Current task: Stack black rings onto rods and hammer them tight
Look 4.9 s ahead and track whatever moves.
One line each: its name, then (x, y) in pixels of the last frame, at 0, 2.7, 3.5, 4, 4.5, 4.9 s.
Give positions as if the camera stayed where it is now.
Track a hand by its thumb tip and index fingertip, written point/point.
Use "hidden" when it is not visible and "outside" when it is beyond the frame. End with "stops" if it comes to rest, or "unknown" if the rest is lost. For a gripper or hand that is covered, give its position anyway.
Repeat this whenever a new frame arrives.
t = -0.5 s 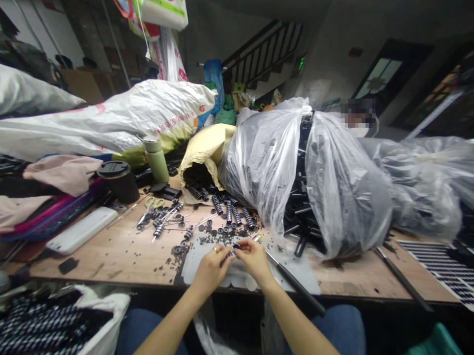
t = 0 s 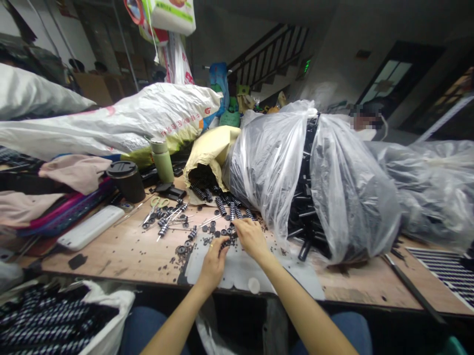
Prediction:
rod stacked with black rings: (224, 245) (223, 278) (232, 269) (241, 264) (239, 263) (235, 268)
left hand: (226, 247)/(229, 238) (227, 251)/(233, 245) (237, 241)/(241, 248) (244, 264)/(246, 247) (236, 267)/(245, 257) (261, 286)/(248, 256)

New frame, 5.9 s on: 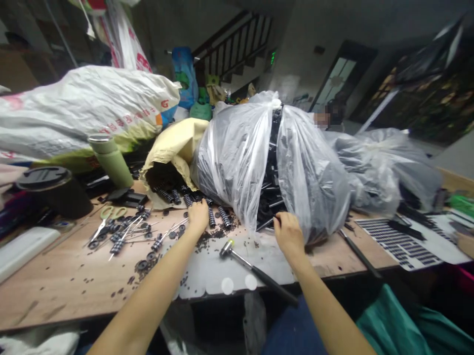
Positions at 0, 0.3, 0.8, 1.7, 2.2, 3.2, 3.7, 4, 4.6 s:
small hammer with black handle: (256, 270) (256, 270) (256, 270) (256, 270) (256, 270) (254, 294) (211, 323) (248, 281) (265, 281)
rod stacked with black rings: hidden (204, 216) (205, 245) (199, 279) (206, 286) (215, 265) (221, 274) (224, 279) hidden
black plastic strip: hidden hidden (220, 243) (217, 278) (212, 281) (219, 263) (224, 271) (226, 275) hidden
left hand: (204, 207)/(204, 199) (210, 215)/(208, 208) (222, 245)/(217, 251) (203, 256)/(209, 251) (212, 253)/(217, 262) (220, 277)/(224, 259) (226, 283)/(225, 258) (223, 270)/(226, 258) (213, 217)/(213, 210)
right hand: (274, 220)/(272, 218) (277, 198)/(272, 199) (229, 247)/(232, 227) (214, 313)/(222, 249) (205, 316)/(211, 253) (256, 286)/(255, 299) (223, 303)/(226, 316) (254, 274)/(258, 284) (268, 220)/(264, 221)

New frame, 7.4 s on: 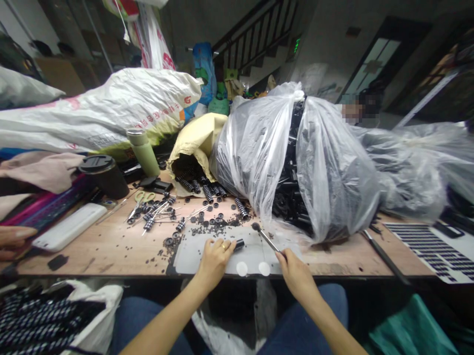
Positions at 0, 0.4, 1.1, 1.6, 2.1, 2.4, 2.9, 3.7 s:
small hammer with black handle: (281, 256) (269, 262) (279, 251) stops
rod stacked with black rings: (232, 246) (228, 249) (243, 289) hidden hidden hidden hidden hidden
black plastic strip: (236, 244) (230, 247) (245, 290) hidden hidden hidden hidden hidden
rod stacked with black rings: hidden hidden hidden (211, 186) (222, 207) (233, 229) (228, 255) (207, 247)
black plastic strip: hidden hidden hidden hidden (262, 215) (263, 222) (257, 237) (250, 256)
left hand: (227, 251)/(237, 242) (244, 262)/(240, 241) (224, 214)/(219, 205) (214, 190)/(214, 189) unknown
right hand: (280, 254)/(280, 261) (269, 263)/(267, 274) (274, 253)/(279, 261) (285, 194)/(285, 191) (270, 208)/(274, 206) (260, 226)/(257, 221) (232, 264)/(234, 256) (245, 277)/(249, 237)

